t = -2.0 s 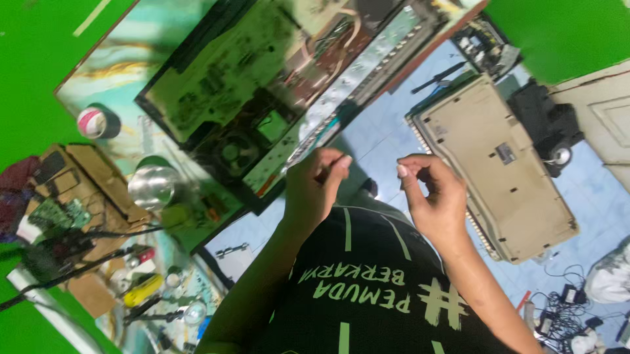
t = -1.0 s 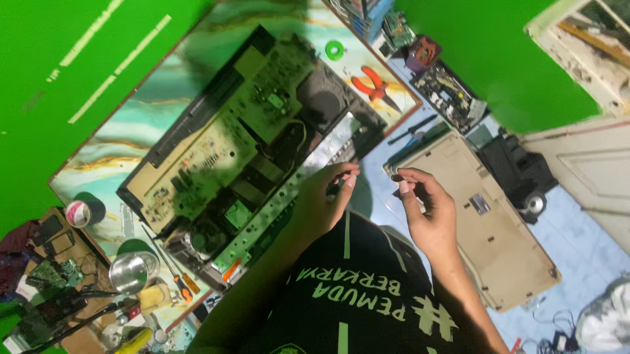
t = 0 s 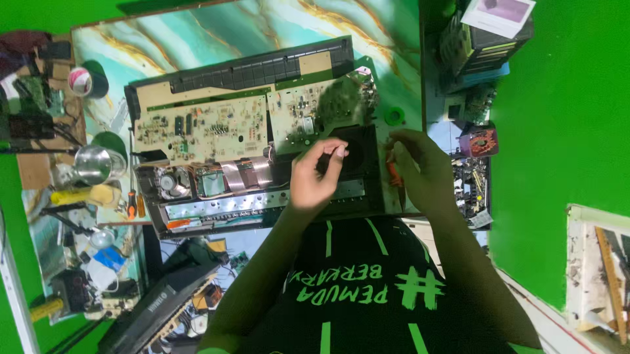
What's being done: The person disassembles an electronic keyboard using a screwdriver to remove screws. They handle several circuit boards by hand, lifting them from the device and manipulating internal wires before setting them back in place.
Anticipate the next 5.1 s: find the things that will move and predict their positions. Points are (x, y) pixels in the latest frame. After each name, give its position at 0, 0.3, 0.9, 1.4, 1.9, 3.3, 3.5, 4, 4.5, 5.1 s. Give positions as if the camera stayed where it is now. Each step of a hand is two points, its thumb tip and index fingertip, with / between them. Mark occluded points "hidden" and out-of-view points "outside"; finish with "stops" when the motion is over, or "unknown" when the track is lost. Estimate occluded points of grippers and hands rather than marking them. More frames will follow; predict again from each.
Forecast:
small metal-framed speaker: (358, 87) (358, 87) (360, 114) (363, 96) (364, 92) (367, 104) (367, 121) (365, 143) (362, 145) (362, 149)
left hand: (343, 150)/(343, 143) (341, 119)/(343, 108) (354, 109)/(339, 107) (348, 86)/(347, 96) (343, 89)/(346, 80) (340, 118)/(340, 106) (340, 133)/(345, 124) (343, 143)/(344, 129) (339, 152)/(332, 128) (342, 154)/(337, 136)
right hand: (397, 148)/(393, 134) (394, 122)/(390, 116) (376, 116)/(380, 115) (383, 91)/(384, 108) (384, 85)/(381, 97) (382, 109)/(389, 86) (388, 127)/(389, 109) (385, 156)/(381, 138) (382, 163)/(383, 137) (384, 154)/(389, 137)

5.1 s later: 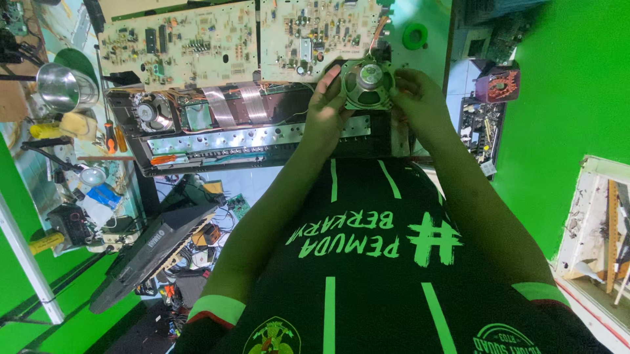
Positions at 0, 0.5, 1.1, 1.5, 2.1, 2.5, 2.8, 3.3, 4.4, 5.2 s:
small metal-framed speaker: (368, 85) (367, 87) (377, 86) (380, 92) (377, 85) (372, 75) (370, 74) (365, 77) (360, 70) (358, 71)
long beige and green circuit board: (178, 46) (178, 46) (178, 46) (178, 46) (166, 44) (156, 53) (153, 61) (157, 78) (164, 73) (173, 73)
short beige and green circuit board: (320, 37) (320, 37) (320, 37) (326, 34) (325, 18) (324, 13) (320, 15) (324, 44) (323, 45) (328, 46)
left hand: (345, 90)/(341, 69) (347, 92)/(345, 73) (315, 41)/(309, 12) (332, 30)/outside (330, 32)/outside (323, 27)/outside (321, 29)/outside (323, 52)/(307, 44) (314, 57)/(313, 26) (316, 48)/(317, 25)
right hand: (393, 91)/(399, 71) (381, 83)/(395, 67) (365, 84)/(394, 66) (366, 93)/(397, 69) (364, 88)/(395, 56) (360, 80)/(394, 59) (356, 79)/(388, 63) (355, 85)/(383, 58) (352, 77)/(368, 54) (358, 77)/(357, 59)

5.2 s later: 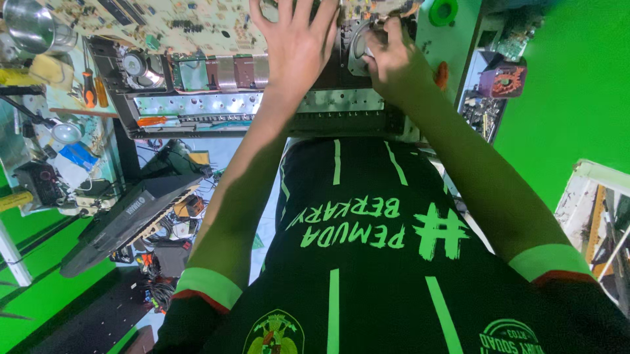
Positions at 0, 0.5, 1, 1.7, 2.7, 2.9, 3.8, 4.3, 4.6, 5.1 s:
long beige and green circuit board: (167, 25) (174, 28) (181, 31) (191, 35) (191, 35) (191, 35) hidden hidden hidden (160, 12)
right hand: (368, 55)/(369, 35) (360, 59)/(362, 39) (367, 67)/(369, 40) (400, 37)/(402, 37) (382, 57)/(383, 30) (383, 57)/(379, 29) (388, 55)/(373, 30) (397, 69)/(370, 36) (401, 74)/(373, 42) (397, 79)/(372, 49)

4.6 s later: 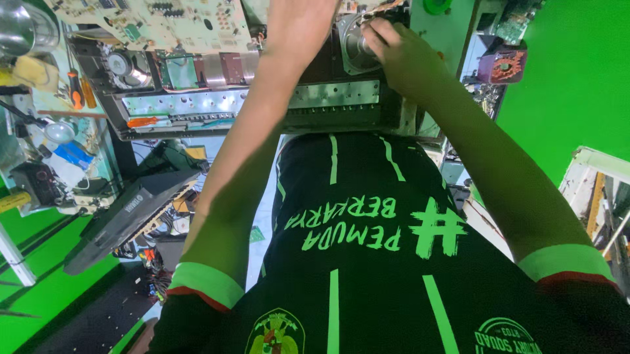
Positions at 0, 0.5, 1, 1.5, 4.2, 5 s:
long beige and green circuit board: hidden (143, 6) (143, 21) (158, 31) (171, 41) (156, 28)
short beige and green circuit board: hidden outside (351, 8) (350, 8) hidden (325, 13)
right hand: (397, 62)/(367, 30) (393, 68)/(367, 37) (383, 57)/(366, 38) (390, 62)/(366, 31) (368, 55)/(362, 41) (373, 78)/(368, 44)

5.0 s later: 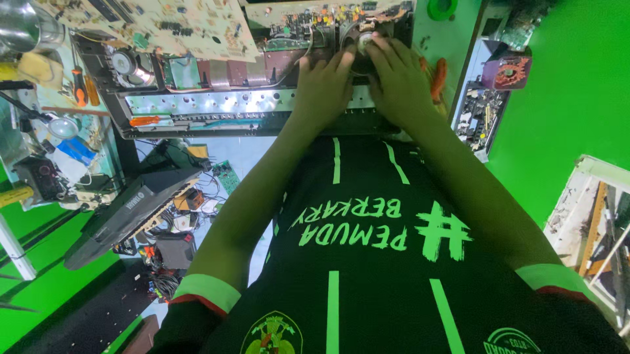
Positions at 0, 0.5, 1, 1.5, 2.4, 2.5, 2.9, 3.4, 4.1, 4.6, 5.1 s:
small metal-framed speaker: (365, 46) (366, 47) (361, 45) (359, 49) (360, 55) (360, 61) stops
long beige and green circuit board: (157, 26) (157, 26) (157, 26) (151, 31) (146, 45) (147, 47) (151, 58) (164, 61) (173, 74) (195, 86) (200, 86)
short beige and green circuit board: (330, 19) (330, 19) (330, 19) (333, 13) (345, 27) (343, 29) (337, 33) (344, 36) (344, 42) (363, 53) (371, 58)
left hand: (347, 81)/(349, 51) (351, 73)/(351, 37) (351, 65)/(352, 38) (287, 16)/(292, 10) (294, 50)/(296, 48) (291, 58)/(301, 48) (287, 65)/(315, 38) (308, 70)/(296, 29) (173, 91)/(176, 83) (212, 105)/(217, 93) (211, 100)/(216, 87)
right hand: (376, 81)/(372, 48) (377, 74)/(374, 47) (359, 60)/(371, 22) (360, 59)/(371, 21) (366, 52)/(380, 30) (379, 53)/(385, 40) (407, 36)/(414, 22) (401, 21)/(401, 14) (416, 33)/(416, 13) (427, 38)/(430, 14) (433, 35)/(446, 5)

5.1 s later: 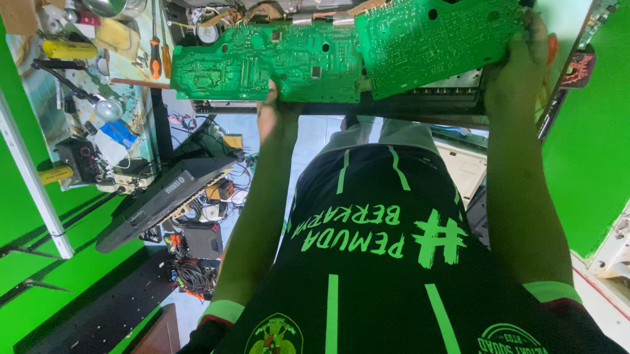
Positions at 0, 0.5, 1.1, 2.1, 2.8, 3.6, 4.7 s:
long beige and green circuit board: (268, 64) (273, 62) (273, 61) (256, 34) (274, 16) (268, 7) (245, 6)
short beige and green circuit board: (438, 45) (445, 39) (445, 42) (452, 22) outside hidden hidden
left hand: (269, 83)/(272, 70) (273, 83)/(281, 69) (272, 81)/(285, 68) (260, 45)/(279, 56) (290, 44)/(280, 21) (205, 17)/outside (215, 9)/(225, 5)
right hand: (518, 18)/outside (526, 20)/outside (518, 31)/(540, 7) (357, 65)/(356, 50) (389, 4)/outside (352, 37)/outside (247, 58)/(251, 33)

